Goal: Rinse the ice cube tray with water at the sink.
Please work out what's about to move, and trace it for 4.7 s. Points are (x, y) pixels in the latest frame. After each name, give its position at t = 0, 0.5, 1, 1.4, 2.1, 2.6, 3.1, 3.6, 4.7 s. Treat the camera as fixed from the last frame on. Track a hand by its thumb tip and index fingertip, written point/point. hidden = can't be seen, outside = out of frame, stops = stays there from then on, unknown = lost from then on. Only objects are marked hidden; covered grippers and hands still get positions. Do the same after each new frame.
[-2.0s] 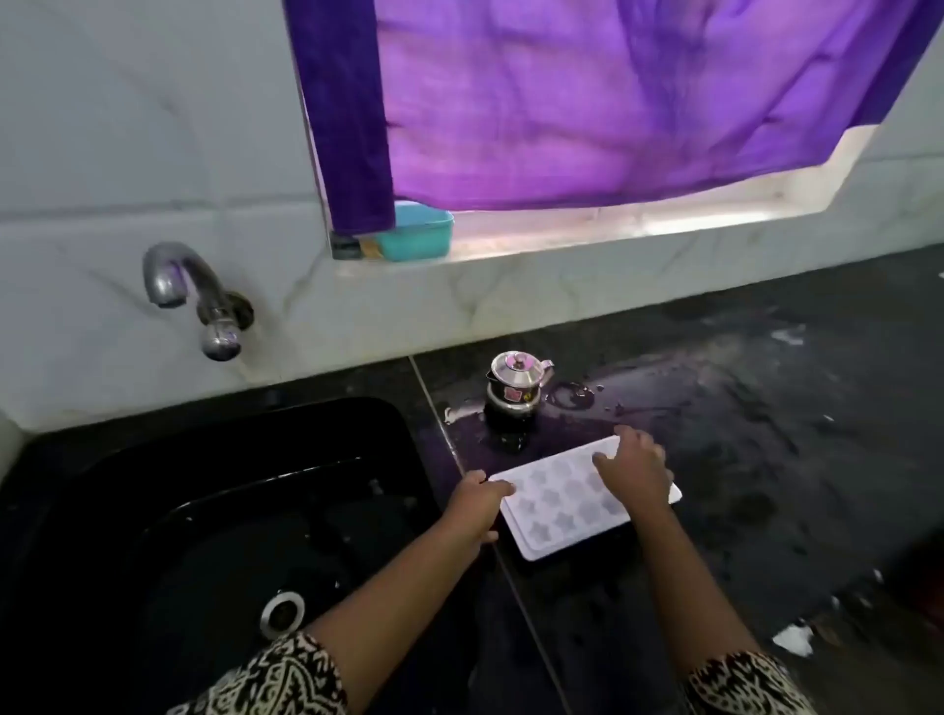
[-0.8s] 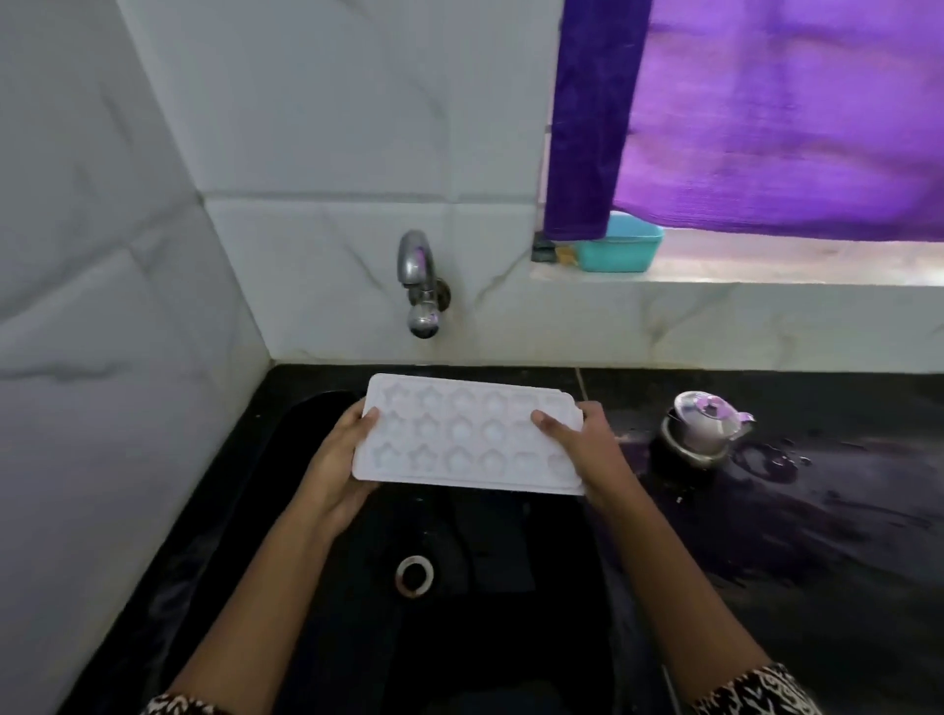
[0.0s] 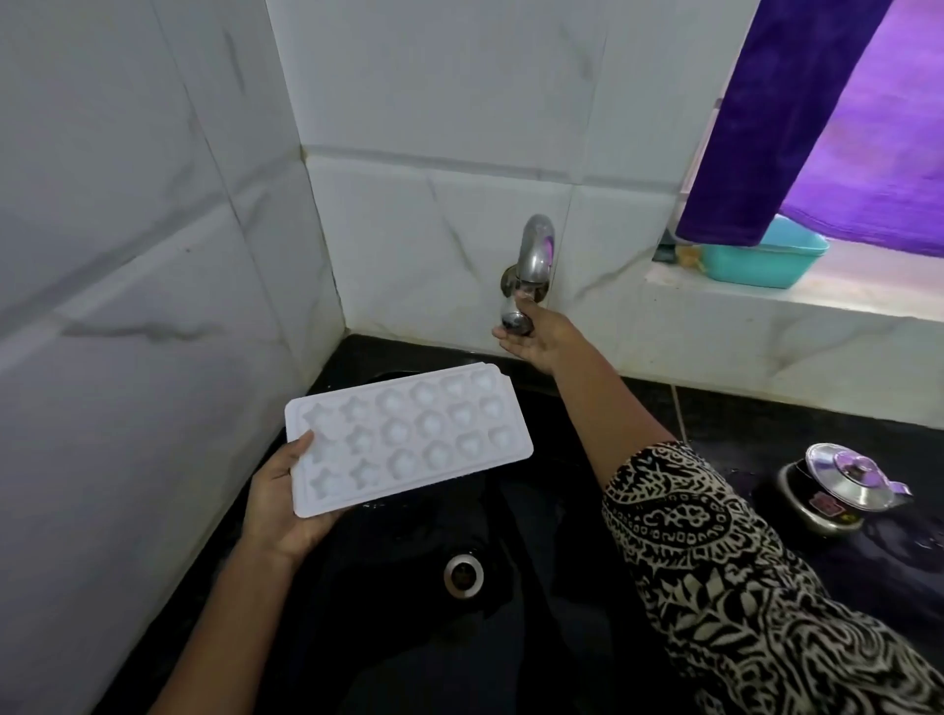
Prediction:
white ice cube tray: (411, 435) (398, 440) (388, 439) (400, 434) (433, 437) (437, 441) (430, 443) (432, 449) (429, 427)
left hand: (318, 432)/(346, 418) (300, 439)/(326, 424) (284, 443)/(316, 426) (298, 426)/(333, 415) (323, 418)/(360, 403) (330, 434)/(365, 414) (318, 433)/(351, 414) (321, 447)/(353, 422) (319, 431)/(350, 407)
right hand: (509, 296)/(507, 309) (503, 293)/(508, 311) (506, 299)/(502, 311) (549, 376)/(544, 365) (499, 401)/(504, 380) (496, 402)/(507, 381) (491, 407)/(495, 384) (487, 411)/(501, 395) (490, 397)/(504, 382)

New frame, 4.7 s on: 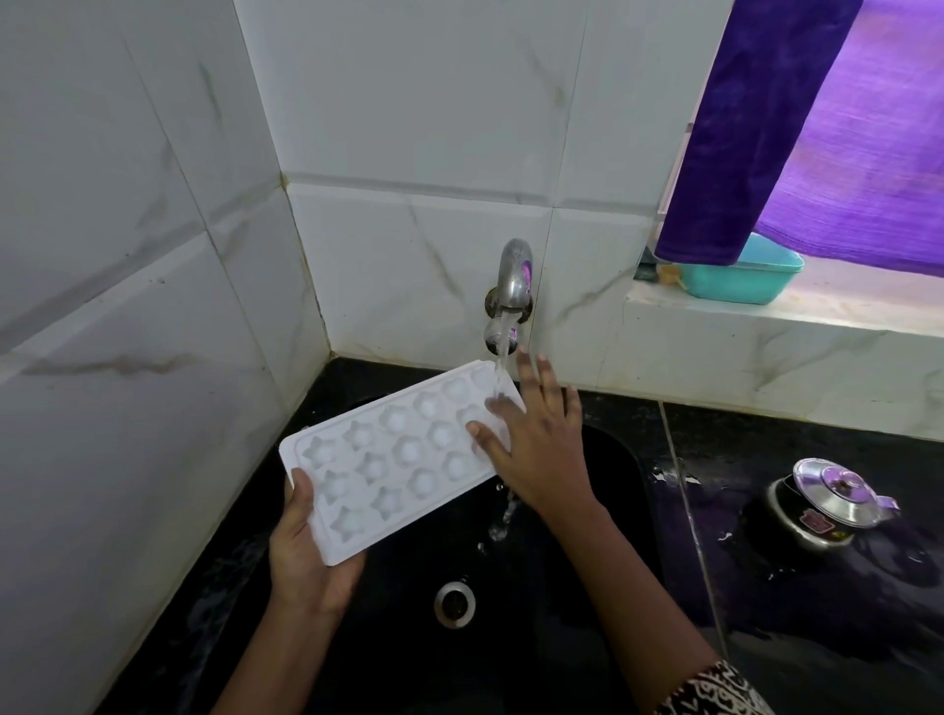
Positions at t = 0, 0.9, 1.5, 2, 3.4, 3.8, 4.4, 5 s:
white ice cube tray: (411, 454) (400, 447) (407, 453) (399, 440) (394, 432) (397, 426) (392, 434) (424, 460)
left hand: (297, 463)/(330, 436) (288, 459)/(318, 433) (294, 463)/(324, 436) (285, 456)/(316, 430) (285, 448)/(310, 422) (289, 446)/(316, 418) (281, 453)/(308, 424) (319, 469)/(344, 443)
right hand: (474, 422)/(488, 406) (473, 424)/(481, 399) (482, 412)/(487, 402) (493, 403)/(491, 388) (482, 425)/(487, 409) (471, 420)/(486, 397) (476, 429)/(482, 408) (525, 443)/(527, 421)

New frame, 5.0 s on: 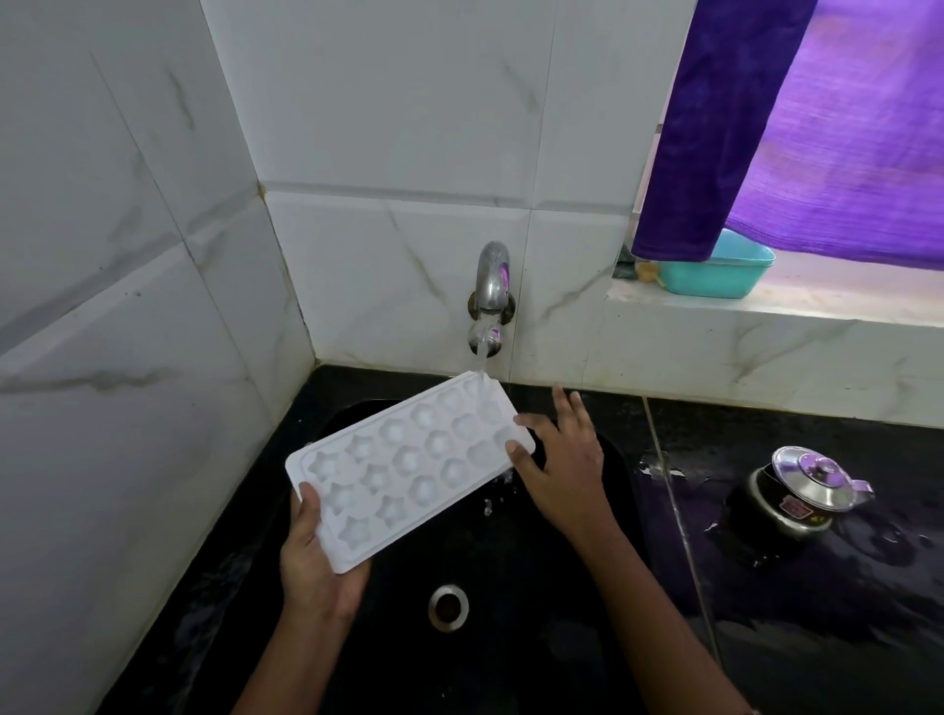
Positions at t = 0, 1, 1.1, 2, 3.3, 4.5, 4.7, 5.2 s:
white ice cube tray: (411, 463) (433, 462) (431, 457) (431, 466) (427, 447) (427, 434) (423, 439) (421, 442)
left hand: (306, 476)/(331, 449) (325, 469)/(351, 441) (324, 467)/(349, 440) (324, 474)/(348, 445) (322, 456)/(343, 426) (321, 446)/(343, 422) (320, 450)/(339, 422) (317, 455)/(337, 430)
right hand: (511, 442)/(512, 420) (466, 410)/(473, 399) (450, 418)/(463, 395) (463, 420)/(469, 405) (470, 420)/(478, 416) (458, 425)/(470, 396) (470, 420)/(475, 404) (461, 435)/(464, 401)

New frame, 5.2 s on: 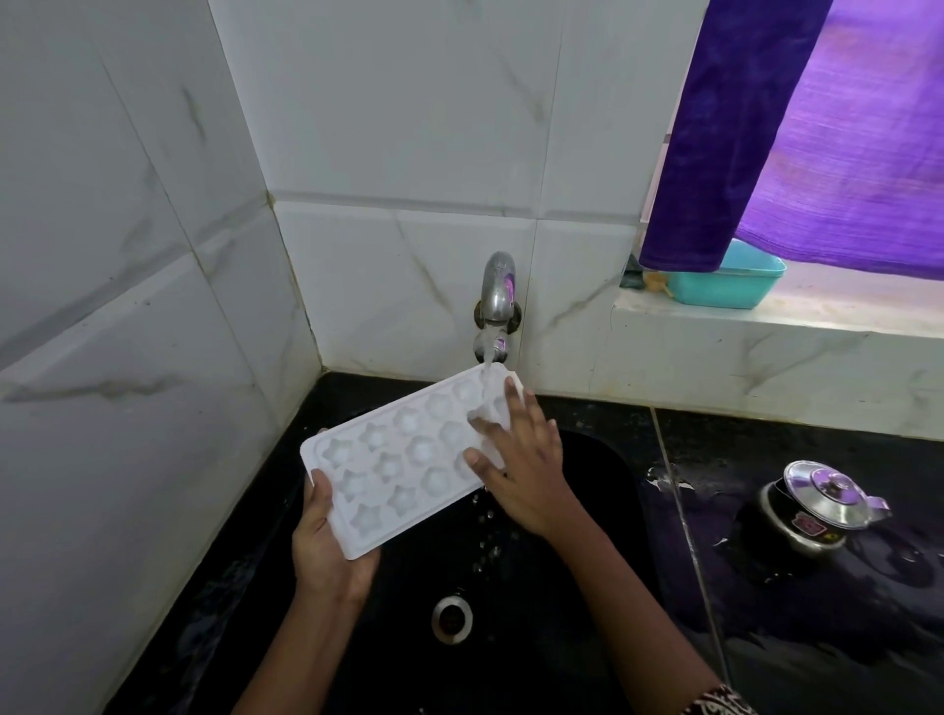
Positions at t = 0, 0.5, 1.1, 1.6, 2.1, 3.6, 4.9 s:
white ice cube tray: (425, 453) (418, 435) (411, 429) (419, 434) (418, 433) (474, 468) (471, 458)
left hand: (320, 465)/(341, 439) (314, 451)/(336, 427) (309, 449)/(332, 424) (317, 452)/(337, 429) (318, 451)/(335, 425) (378, 464)/(396, 439) (372, 454)/(389, 425)
right hand: (465, 446)/(468, 411) (465, 441)/(475, 425) (457, 444)/(469, 420) (464, 446)/(475, 427) (472, 439)/(481, 421) (509, 465)/(515, 430) (456, 432)/(473, 416)

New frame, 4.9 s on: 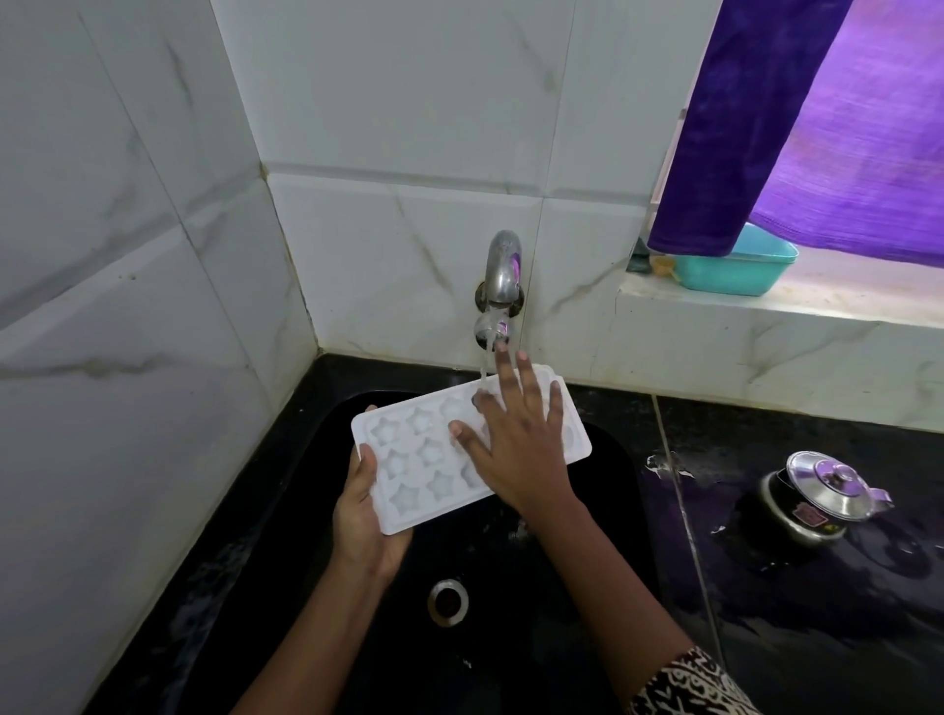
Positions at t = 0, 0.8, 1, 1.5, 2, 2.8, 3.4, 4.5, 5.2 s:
white ice cube tray: (470, 444) (469, 440) (464, 445) (464, 449) (461, 436) (456, 427) (457, 429) (457, 427) (450, 423)
left hand: (369, 438)/(387, 409) (367, 435)/(383, 406) (368, 436)/(384, 405) (365, 440)/(383, 409) (365, 436)/(382, 412) (358, 429)/(371, 399) (363, 431)/(377, 403) (365, 428)/(378, 396) (357, 428)/(370, 396)
right hand: (456, 417)/(473, 401) (455, 418)/(471, 396) (467, 408)/(478, 402) (467, 417)/(477, 408) (494, 425)/(501, 401) (465, 423)/(479, 417) (462, 429)/(477, 416) (470, 419)/(480, 417) (487, 446)/(494, 425)

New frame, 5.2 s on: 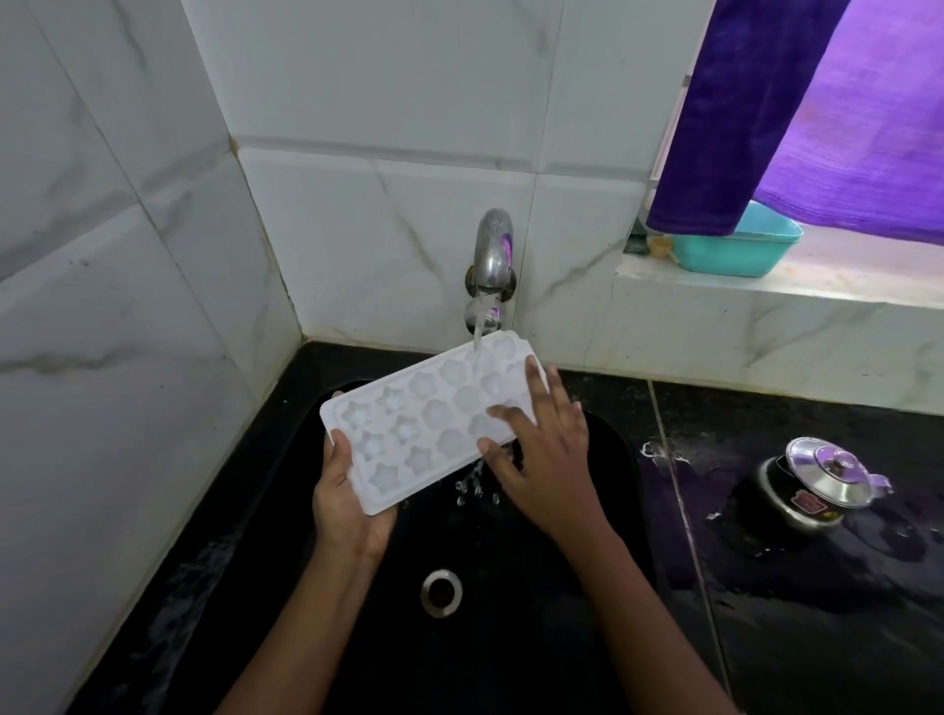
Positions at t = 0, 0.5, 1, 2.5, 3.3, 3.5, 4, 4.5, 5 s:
white ice cube tray: (440, 416) (432, 431) (433, 426) (437, 426) (448, 436) (478, 444) (490, 441) (486, 438) (488, 432)
left hand: (341, 423)/(355, 388) (335, 438)/(348, 405) (339, 432)/(352, 401) (342, 434)/(354, 400) (352, 438)/(370, 415) (379, 437)/(400, 418) (394, 433)/(416, 413) (388, 429)/(411, 409) (388, 420)/(409, 393)
right hand: (479, 439)/(486, 417) (456, 445)/(467, 449) (459, 447)/(468, 437) (449, 447)/(463, 439) (478, 454)/(493, 438) (478, 437)/(486, 404) (449, 417)/(465, 406) (453, 410)/(467, 404) (459, 406)/(469, 394)

